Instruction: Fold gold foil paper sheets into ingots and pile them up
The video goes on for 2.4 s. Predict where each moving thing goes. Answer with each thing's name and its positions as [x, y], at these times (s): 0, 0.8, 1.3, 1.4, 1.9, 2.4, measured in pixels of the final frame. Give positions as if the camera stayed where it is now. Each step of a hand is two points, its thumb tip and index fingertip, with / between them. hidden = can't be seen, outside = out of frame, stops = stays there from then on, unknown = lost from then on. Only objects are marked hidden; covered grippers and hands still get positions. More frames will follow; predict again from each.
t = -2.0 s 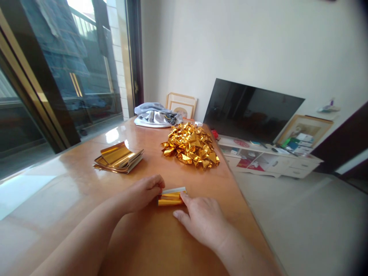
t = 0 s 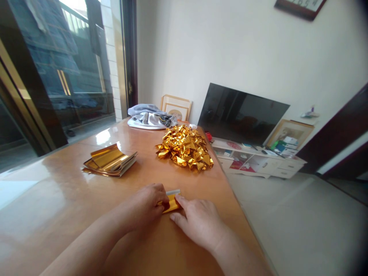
left hand: [164, 207]/[166, 213] [153, 208]/[158, 205] [155, 208]/[158, 210] [156, 208]/[159, 212] [156, 209]/[161, 213] [159, 209]/[162, 210]
right hand: [175, 216]/[178, 201] [174, 215]/[178, 201] [175, 215]/[178, 199] [175, 215]/[178, 199] [177, 214]/[179, 197] [164, 239]/[165, 206]

